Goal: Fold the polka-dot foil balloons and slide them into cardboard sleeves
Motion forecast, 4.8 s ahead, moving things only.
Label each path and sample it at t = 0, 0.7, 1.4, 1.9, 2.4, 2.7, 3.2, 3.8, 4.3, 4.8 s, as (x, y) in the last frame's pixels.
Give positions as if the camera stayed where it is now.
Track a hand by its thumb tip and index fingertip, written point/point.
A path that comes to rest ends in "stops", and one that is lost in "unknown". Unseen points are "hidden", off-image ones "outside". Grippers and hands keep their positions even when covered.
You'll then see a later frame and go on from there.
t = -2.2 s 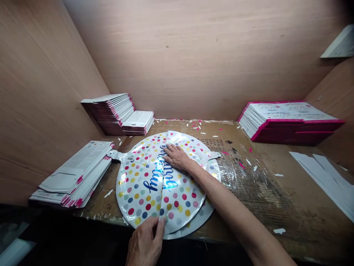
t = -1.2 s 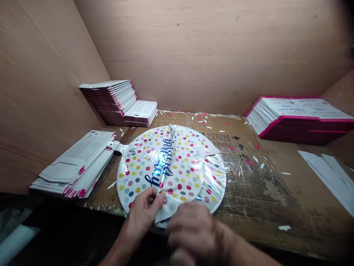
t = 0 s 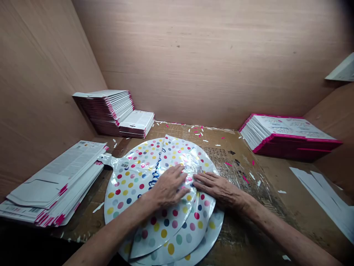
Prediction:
polka-dot foil balloon: (176, 198) (183, 156) (184, 156) (187, 174) (192, 203) (176, 228) (174, 200) (175, 185) (179, 176) (174, 200)
left hand: (189, 192)/(189, 177) (161, 161)/(161, 163) (176, 161)/(171, 152) (176, 152)/(170, 146) (196, 204)/(195, 203) (171, 200)/(168, 197) (151, 215)/(160, 201) (154, 188)/(152, 182) (159, 188)/(160, 177) (156, 205)/(173, 197)
right hand: (207, 194)/(193, 185) (206, 160)/(212, 171) (200, 173)/(193, 165) unknown

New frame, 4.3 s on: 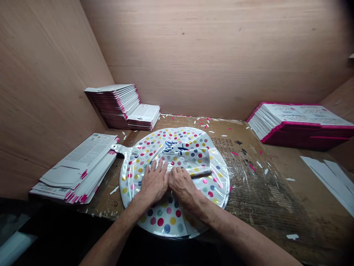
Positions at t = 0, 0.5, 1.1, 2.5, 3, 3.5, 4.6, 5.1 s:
polka-dot foil balloon: (185, 164) (182, 184) (181, 190) (175, 188) (185, 194) (198, 201) (183, 196) (188, 191)
white and pink cardboard sleeve: (80, 159) (80, 159) (80, 159) (80, 159) (81, 161) (106, 160) (161, 160) (169, 155)
left hand: (167, 174)/(167, 165) (165, 188)/(180, 182) (166, 188)/(178, 185) (169, 165)/(169, 166) (89, 169)/(86, 174) (129, 167)/(127, 173) (160, 178)/(161, 183) (176, 181)/(159, 165)
right hand: (175, 180)/(171, 179) (203, 187)/(196, 188) (198, 194)/(188, 192) (178, 176)/(182, 174) (185, 177)/(194, 183) (196, 184)/(199, 190) (182, 177)/(185, 171) (196, 167)/(194, 170)

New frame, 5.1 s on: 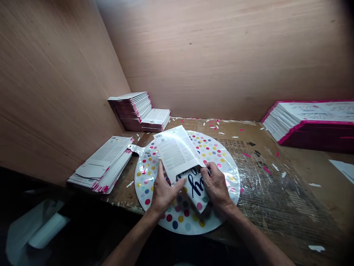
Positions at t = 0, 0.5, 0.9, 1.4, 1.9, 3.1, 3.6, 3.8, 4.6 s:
polka-dot foil balloon: (195, 188) (196, 194) (193, 182) (187, 184) hidden hidden hidden hidden hidden
white and pink cardboard sleeve: (177, 153) (182, 153) (184, 155) (178, 156) (189, 168) (210, 192) (212, 196) (212, 194) (211, 205)
left hand: (183, 177)/(168, 162) (161, 173)/(183, 164) (171, 166)/(189, 162) (154, 163)/(173, 153) (176, 164)/(193, 167) (208, 193)/(211, 183) (209, 196)/(211, 186) (208, 196)/(210, 186) (209, 251)/(208, 232)
right hand: (202, 165)/(201, 168) (200, 212)/(190, 200) (190, 197)/(183, 185) (180, 193)/(172, 182) (186, 195)/(182, 186) (208, 208)/(212, 210) (211, 214)/(209, 214) (205, 209)/(208, 211) (231, 253)/(223, 231)

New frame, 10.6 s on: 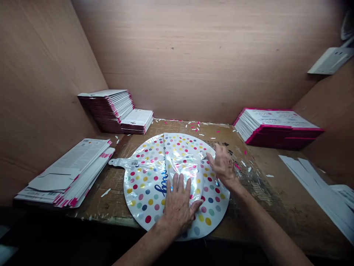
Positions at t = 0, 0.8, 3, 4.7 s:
polka-dot foil balloon: (185, 177) (198, 177) (189, 170) (166, 186)
left hand: (201, 199)/(192, 178) (192, 181)/(193, 200) (179, 179)/(186, 167) (147, 181)/(166, 175)
right hand: (204, 154)/(204, 153) (208, 221)/(223, 187) (190, 188)/(187, 184) (171, 203)/(162, 199)

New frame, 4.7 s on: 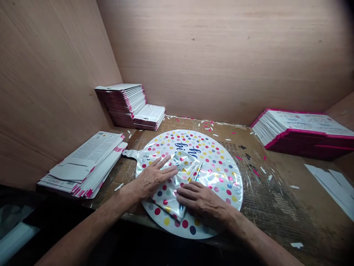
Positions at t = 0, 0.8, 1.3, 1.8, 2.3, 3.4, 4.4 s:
polka-dot foil balloon: (178, 186) (177, 168) (182, 172) (181, 199) (194, 200) (187, 201) (185, 186)
white and pink cardboard sleeve: (87, 155) (87, 155) (87, 155) (84, 158) hidden (162, 162) (175, 149)
left hand: (159, 179)/(178, 175) (167, 171)/(165, 162) (172, 165)/(169, 153) (110, 165)/(104, 160) unknown
right hand: (184, 205)/(174, 199) (190, 164)/(195, 164) (181, 165)/(182, 162) (176, 181)/(185, 185) (192, 182)/(193, 186) (186, 180)/(189, 174) (191, 171)/(192, 170)

